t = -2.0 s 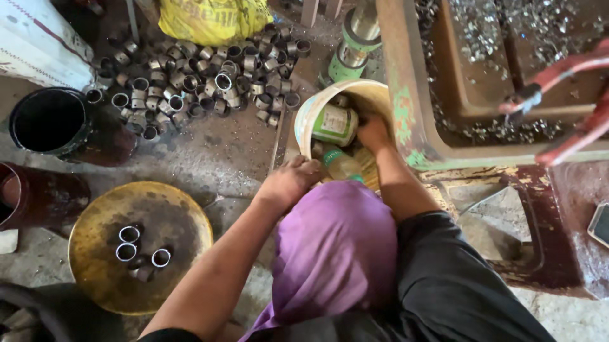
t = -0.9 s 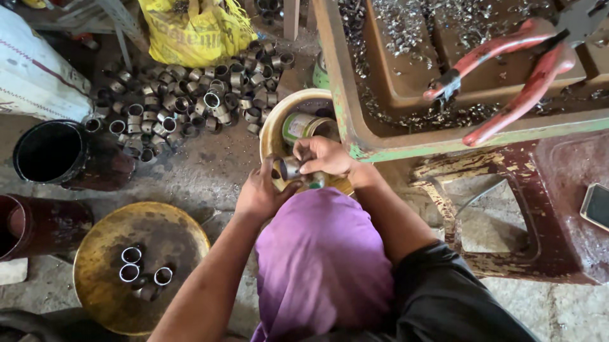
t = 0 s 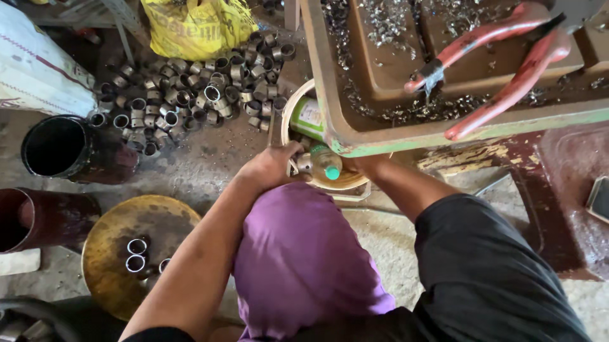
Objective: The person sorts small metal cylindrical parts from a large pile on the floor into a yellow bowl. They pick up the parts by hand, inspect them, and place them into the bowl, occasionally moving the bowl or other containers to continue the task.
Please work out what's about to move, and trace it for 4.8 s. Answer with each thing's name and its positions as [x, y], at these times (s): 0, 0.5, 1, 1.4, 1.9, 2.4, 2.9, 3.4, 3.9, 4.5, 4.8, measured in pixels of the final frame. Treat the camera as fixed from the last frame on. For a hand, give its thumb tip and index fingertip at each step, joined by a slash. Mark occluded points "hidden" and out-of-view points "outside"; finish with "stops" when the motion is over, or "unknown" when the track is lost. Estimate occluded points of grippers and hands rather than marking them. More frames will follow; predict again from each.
white plastic bucket with blue label: [324, 138] [331, 138] [338, 148] [322, 138] [321, 145] [311, 126] [319, 142] [324, 141] [323, 106] stops
bunch of short metal sleeves: [300, 164] [300, 165] [301, 163] [297, 160] [292, 162] [290, 160] [296, 158] [301, 157] [306, 156] [241, 175] [199, 211]
shiny metal sleeve: hidden hidden hidden hidden hidden hidden [338, 125] [348, 120] [343, 116] [348, 101] [271, 153]
left hand: [309, 182]/[302, 148] [308, 181]/[301, 147] [309, 180]/[297, 148] [306, 179]/[294, 137] [301, 180]/[288, 131] [304, 175]/[283, 158] [326, 153]/[321, 156] [337, 154]/[325, 157] [316, 185]/[306, 167] [255, 186]/[235, 165] [204, 210]/[194, 206]
right hand: [313, 135]/[313, 117] [313, 135]/[312, 119] [322, 145]/[323, 132] [357, 129]/[357, 118] [347, 109]/[352, 99] [329, 117]/[330, 107] [349, 125]/[340, 128] [357, 126]/[348, 134] [354, 118]/[342, 121] [342, 104]/[349, 101] [278, 159]/[283, 151]

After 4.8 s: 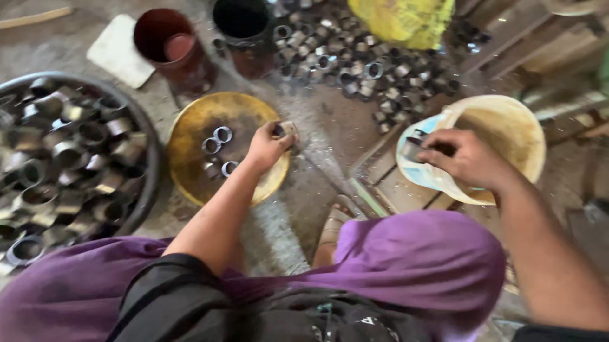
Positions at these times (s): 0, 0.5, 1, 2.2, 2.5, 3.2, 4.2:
white plastic bucket with blue label: [471, 150] [471, 150] [471, 150] [471, 150] [471, 150] [457, 161] [442, 168]
small tub with green label: [445, 141] [445, 141] [445, 141] [445, 141] [445, 141] [436, 145] [409, 41]
bunch of short metal sleeves: [285, 133] [241, 142] [260, 120] [244, 146] [236, 139] stops
shiny metal sleeve: [415, 146] [250, 127] hidden hidden hidden hidden hidden
left hand: [295, 137]/[284, 125] [233, 122]/[244, 128] [242, 91]/[257, 89] [264, 115]/[261, 107] [341, 148]/[337, 135] [404, 166]/[398, 140] [390, 170]/[383, 144]
right hand: [421, 158]/[423, 153] [258, 157]/[251, 147] [319, 50]/[325, 40] [387, 95]/[388, 81] [459, 152]/[469, 143] [441, 160]/[450, 150] [429, 58]/[409, 58]

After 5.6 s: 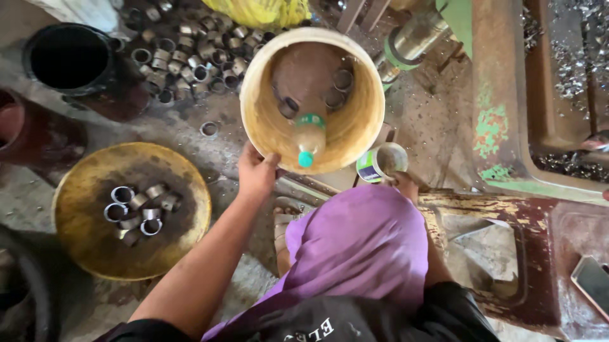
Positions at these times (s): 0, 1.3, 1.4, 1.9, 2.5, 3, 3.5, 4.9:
white plastic bucket with blue label: [312, 101] [171, 122] [139, 120] [123, 127] [226, 157] [81, 150] [262, 89] [388, 123]
small tub with green label: [383, 162] [351, 169] [351, 169] [351, 169] [351, 169] [351, 169] [351, 169] hidden
plastic bottle with teal cap: [308, 136] [112, 201] [92, 200] [47, 229] [192, 261] [111, 196] [247, 169] hidden
shiny metal sleeve: [334, 98] [158, 104] [162, 87] hidden hidden hidden hidden hidden
left hand: [277, 154]/[271, 138] [150, 180]/[130, 170] [130, 179]/[112, 174] [116, 195]/[84, 186] [181, 201]/[156, 181] [86, 204]/[68, 202] [226, 142]/[212, 129] [200, 172]/[195, 161]
right hand: [384, 184]/[385, 181] [163, 102]/[151, 84] [166, 95]/[158, 68] [116, 92]/[113, 82] [186, 155]/[176, 141] [214, 87]/[186, 62] [317, 101]/[335, 54] [273, 94]/[277, 59]

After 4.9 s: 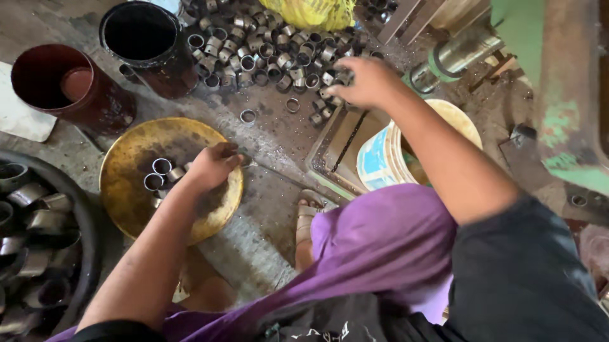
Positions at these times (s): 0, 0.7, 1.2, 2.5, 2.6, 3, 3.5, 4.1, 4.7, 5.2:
shiny metal sleeve: hidden hidden [356, 82] [197, 158] [195, 165] [204, 173] stops
left hand: [240, 157]/[234, 146] [260, 129]/[257, 124] [259, 127]/[256, 123] [51, 201]/[57, 176] [76, 201]/[75, 178] [174, 201]/[171, 183] [192, 193]/[195, 172] [195, 182]/[195, 170] [191, 188]/[191, 170] [184, 192]/[184, 172]
right hand: [330, 96]/[338, 65] [331, 92]/[359, 61] [355, 92]/[363, 75] [202, 166]/[192, 145] [197, 171]/[186, 148] [229, 133]/[224, 124] [298, 74]/[280, 40] [292, 74]/[272, 64] [290, 85]/[281, 60] [313, 51]/[303, 47]

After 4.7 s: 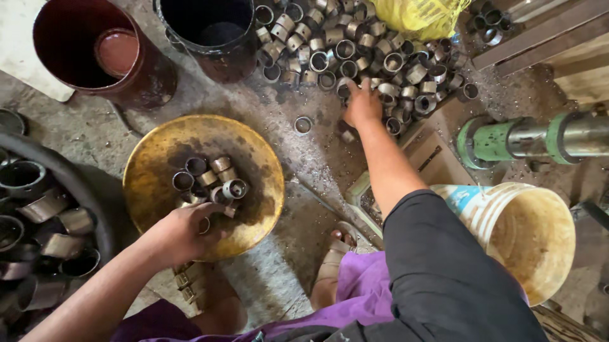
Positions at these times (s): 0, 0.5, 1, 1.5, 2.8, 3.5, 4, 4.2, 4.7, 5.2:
handful of metal sleeves: [360, 88] [372, 104] [370, 122] [378, 120] [224, 186] hidden hidden hidden hidden hidden
handful of metal sleeves: hidden hidden hidden hidden hidden [325, 63] [315, 68] [314, 65] [309, 80] [327, 89]
left hand: [226, 236]/[229, 209] [218, 236]/[221, 206] [261, 195]/[260, 169] [323, 139]/[327, 135] [208, 165]/[207, 152] [285, 132]/[284, 120] [283, 129]/[280, 119] [279, 128]/[276, 119] [275, 124]/[273, 114] [280, 124]/[274, 111]
right hand: [349, 111]/[348, 82] [393, 92]/[382, 82] [357, 117]/[357, 112] [393, 104]/[381, 98] [230, 141]/[227, 133] [328, 93]/[343, 58] [294, 82]/[317, 54] [297, 81]/[311, 53] [298, 101]/[305, 71] [354, 100]/[327, 81]

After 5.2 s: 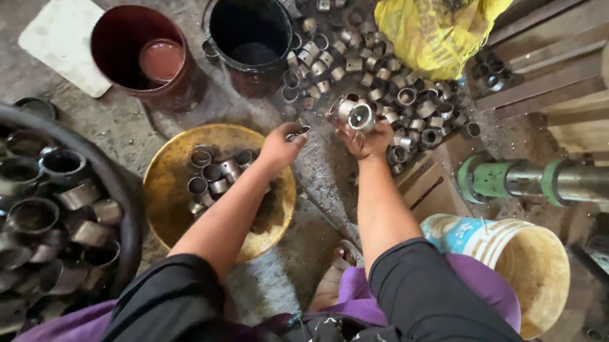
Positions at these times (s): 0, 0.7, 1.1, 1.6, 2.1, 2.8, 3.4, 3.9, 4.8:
handful of metal sleeves: [353, 112] [285, 136] [305, 148] [374, 134] [369, 139] [320, 166] [279, 188] [253, 202] hidden
few small metal sleeves: hidden hidden hidden hidden [311, 140] [277, 155] [240, 185] [232, 194] hidden
left hand: [307, 139]/[301, 127] [265, 119]/[274, 117] [291, 127]/[290, 134] [306, 146]/[301, 129] [312, 151]/[304, 131] [270, 144]/[275, 149] [229, 176]/[238, 168] [236, 212]/[229, 199] [312, 134]/[316, 100]
right hand: [378, 124]/[354, 105] [292, 128]/[281, 118] [314, 135]/[301, 132] [382, 119]/[369, 116] [367, 131]/[353, 129] [332, 206]/[338, 204] [276, 180]/[272, 181] [264, 198]/[266, 197] [348, 140]/[368, 116]

